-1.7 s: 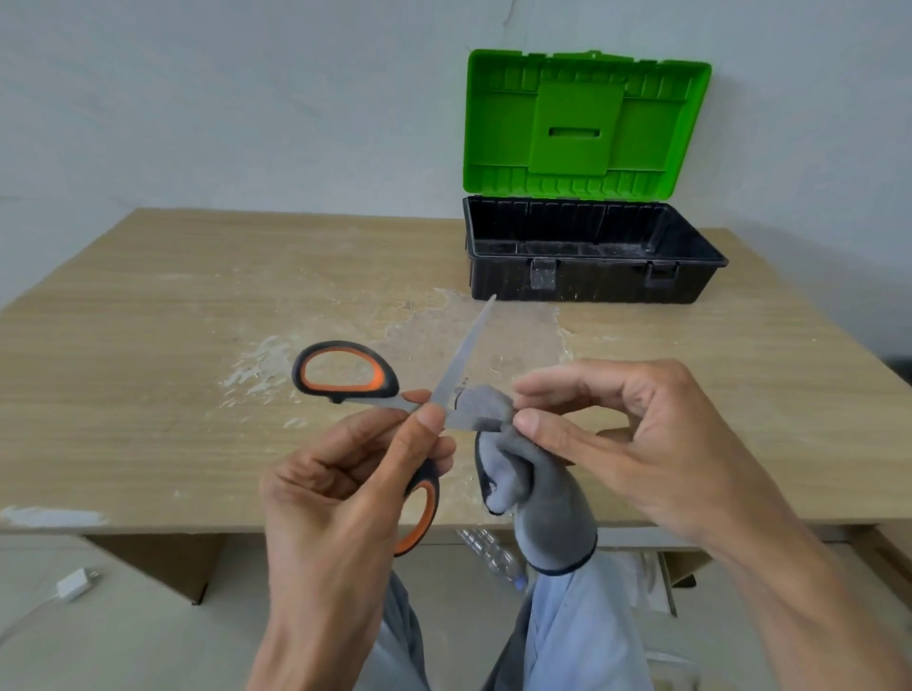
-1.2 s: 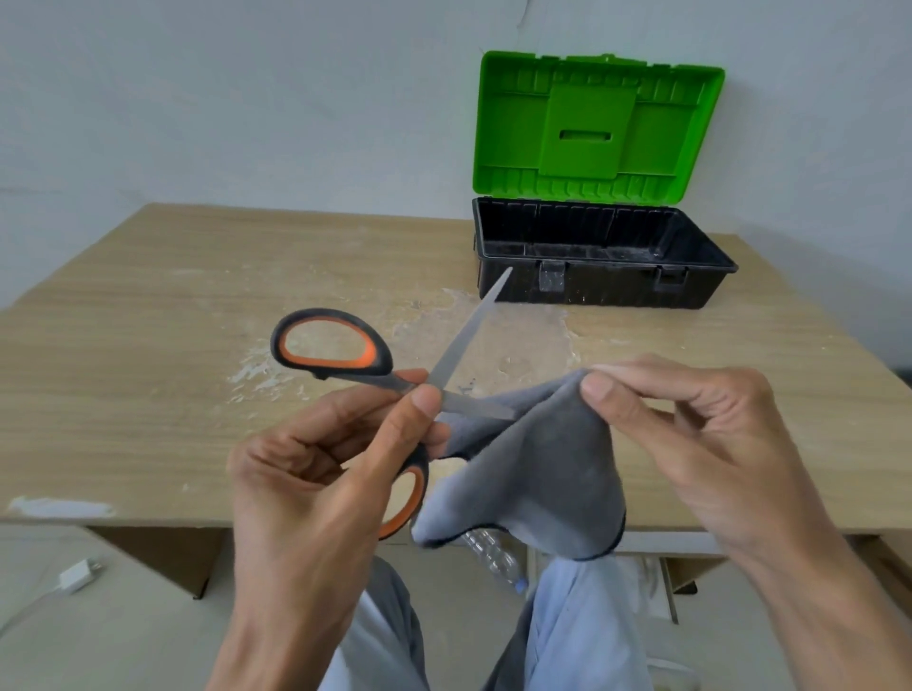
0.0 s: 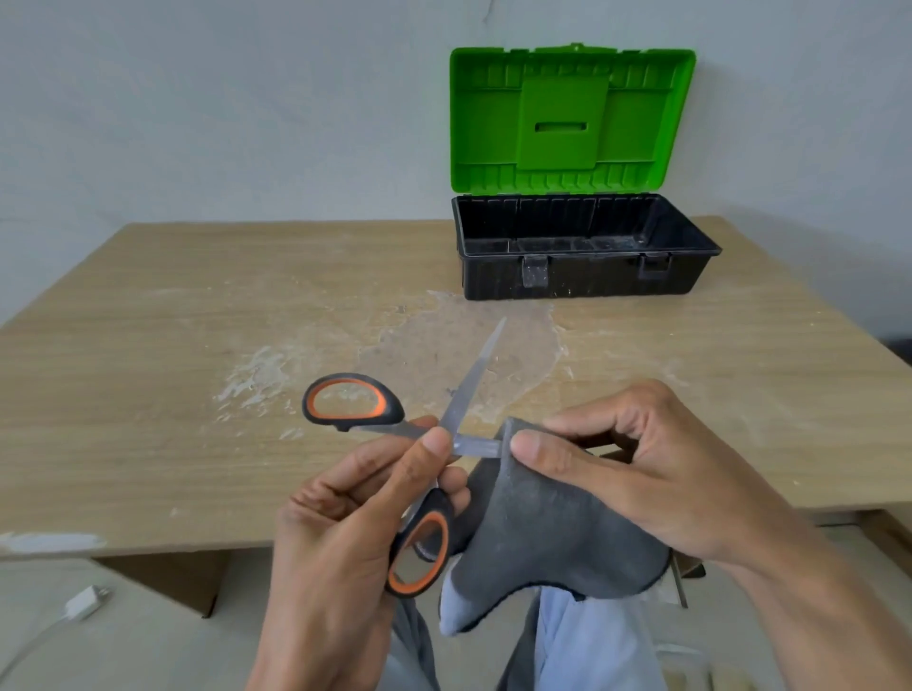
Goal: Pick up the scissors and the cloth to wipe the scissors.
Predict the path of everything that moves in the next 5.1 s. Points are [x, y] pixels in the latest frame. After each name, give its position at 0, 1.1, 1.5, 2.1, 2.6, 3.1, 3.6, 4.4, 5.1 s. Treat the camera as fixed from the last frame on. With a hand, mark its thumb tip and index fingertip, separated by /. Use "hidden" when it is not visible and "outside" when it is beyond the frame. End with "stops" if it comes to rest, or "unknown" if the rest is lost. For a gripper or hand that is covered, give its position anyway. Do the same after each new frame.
scissors with black and orange handles: [440, 437] [456, 439] [446, 441] [458, 433] [460, 415] [447, 421] [408, 417] [418, 427] [411, 426]
gray and green cloth: [542, 527] [585, 543] [593, 545] [566, 529] [534, 515] [544, 533] [565, 546] [528, 543] [523, 536]
left hand: [451, 447]/[454, 443] [471, 449]/[476, 443] [455, 449]/[460, 447] [475, 447]/[475, 450] [472, 431]/[472, 439] [460, 430]/[460, 436] [417, 420]/[429, 421] [430, 429]/[434, 437] [446, 435]/[419, 420]
right hand: [519, 422]/[511, 474] [547, 453]/[573, 506] [553, 446]/[571, 495] [537, 440]/[546, 480] [494, 422]/[503, 457] [522, 435]/[520, 470] [552, 444]/[544, 477] [514, 438]/[512, 471] [571, 463]/[526, 457]

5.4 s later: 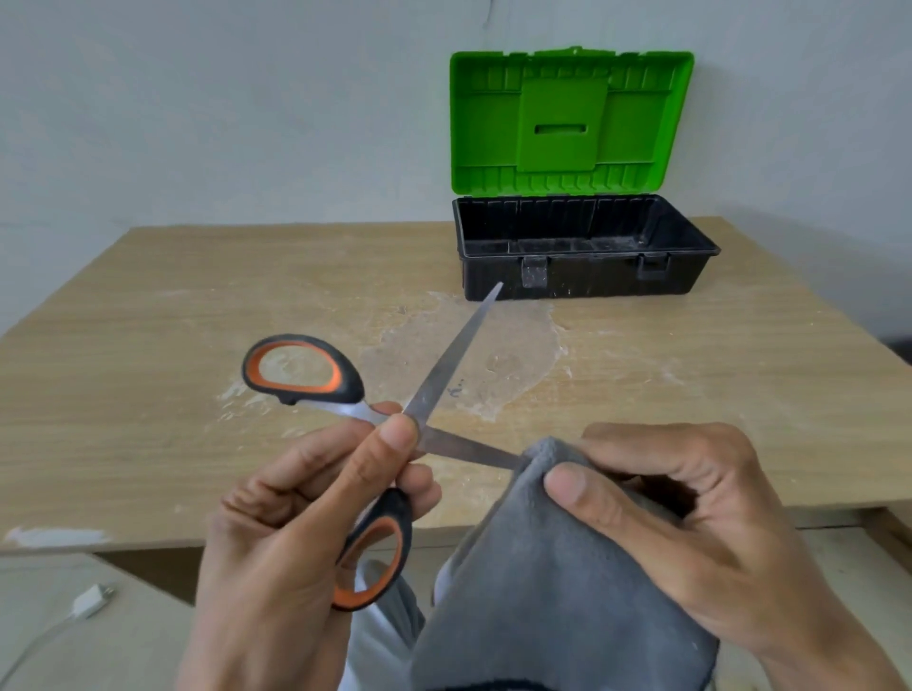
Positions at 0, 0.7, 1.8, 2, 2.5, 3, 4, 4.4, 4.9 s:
scissors with black and orange handles: [405, 427] [384, 377] [448, 441] [462, 448] [488, 450] [469, 459] [469, 446] [454, 448] [468, 454]
gray and green cloth: [563, 584] [605, 547] [651, 474] [646, 496] [555, 506] [575, 526] [584, 510] [586, 530] [573, 542]
left hand: [418, 437]/[424, 434] [388, 388]/[402, 393] [472, 462]/[475, 431] [483, 470]/[487, 437] [515, 470]/[516, 441] [488, 488]/[490, 463] [488, 467]/[489, 450] [468, 475]/[471, 454] [489, 487]/[491, 467]
right hand: [555, 472]/[560, 531] [611, 439]/[603, 478] [645, 371]/[603, 339] [601, 402]/[565, 376] [543, 442]/[517, 453] [555, 448]/[544, 471] [559, 439]/[540, 451] [568, 440]/[548, 457] [569, 461]/[541, 454]

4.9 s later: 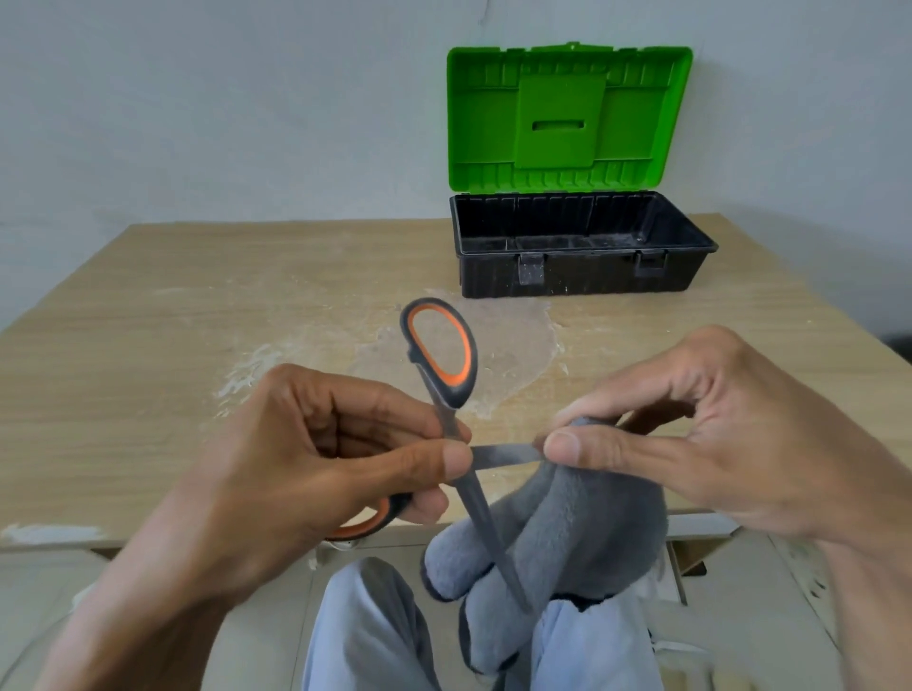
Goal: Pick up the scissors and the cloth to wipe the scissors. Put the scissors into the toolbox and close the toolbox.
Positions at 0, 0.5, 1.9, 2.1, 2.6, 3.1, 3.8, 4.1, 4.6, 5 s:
scissors with black and orange handles: [456, 450] [467, 459] [404, 425] [329, 367] [328, 329] [379, 332] [513, 271] [527, 246] [507, 229] [505, 235]
gray and green cloth: [563, 539] [558, 543] [583, 509] [598, 444] [540, 397] [540, 425] stops
left hand: [477, 483]/[479, 463] [490, 495]/[482, 476] [417, 445]/[397, 444] [329, 368]/[335, 377] [325, 323]/[340, 325] [382, 325]/[400, 326] [481, 310]/[478, 321] [518, 277]/[503, 291] [451, 226]/[444, 231] [459, 235]/[469, 243]
right hand: [558, 458]/[531, 450] [492, 441]/[459, 432] [580, 398]/[568, 434] [596, 332]/[570, 335] [531, 306]/[525, 315] [478, 346]/[479, 364] [541, 305]/[537, 310] [548, 261]/[544, 271] [525, 226]/[534, 235] [495, 256]/[512, 252]

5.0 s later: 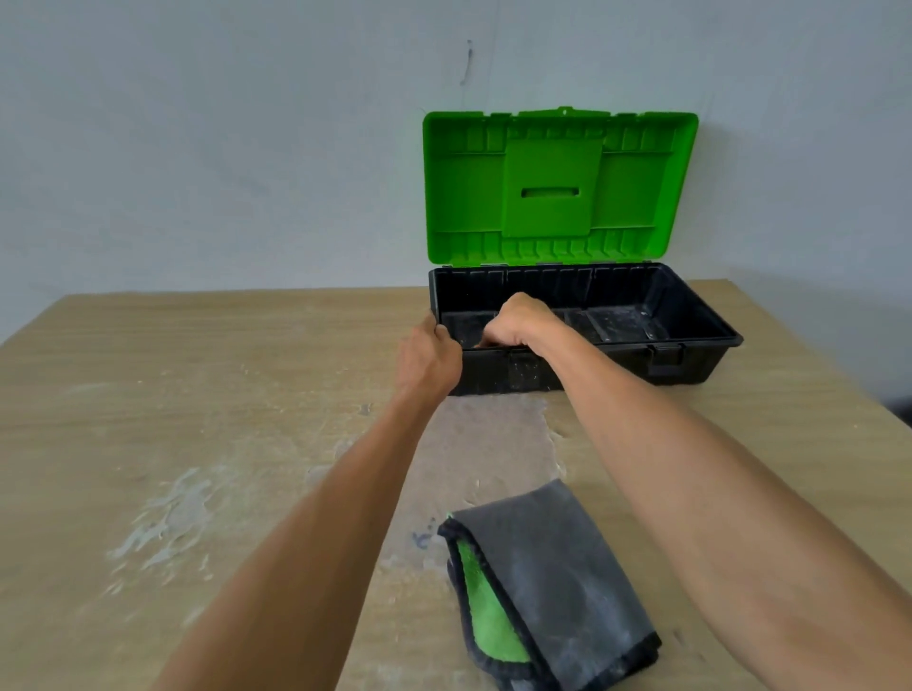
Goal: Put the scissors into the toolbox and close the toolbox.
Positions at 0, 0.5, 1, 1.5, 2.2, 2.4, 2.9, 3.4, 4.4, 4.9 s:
black toolbox with green lid: [564, 256] [564, 256] [564, 256] [563, 256] [568, 311] [564, 322] [571, 324] stops
left hand: [434, 326]/[447, 332] [428, 339]/[441, 316] [427, 322]/[422, 302] [427, 321]/[426, 303] [392, 298]/[453, 320] [421, 289]/[455, 317] [442, 307]/[436, 323] [520, 395]/[483, 311] [528, 345]/[485, 307] [531, 337]/[490, 293]
right hand: [479, 341]/[498, 336] [510, 313]/[526, 340] [643, 191]/[655, 155] [620, 155]/[633, 104] [660, 315]/[678, 301] [655, 353]/[665, 346] [663, 392]/[677, 309] [623, 397]/[672, 308] [605, 403]/[664, 313] [628, 374]/[678, 308]

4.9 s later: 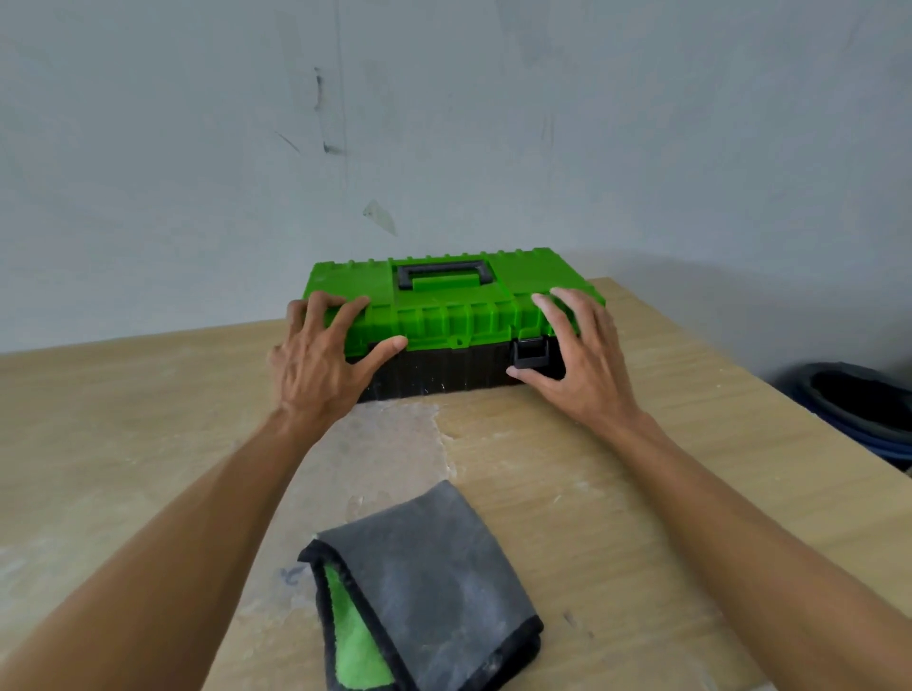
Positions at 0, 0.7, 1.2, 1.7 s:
left hand: [401, 338]/[361, 302] [408, 324]/[360, 316] [437, 280]/[391, 301] [435, 281]/[395, 301]
right hand: [511, 366]/[545, 296] [508, 282]/[521, 291] [476, 281]/[503, 268] [484, 267]/[506, 282]

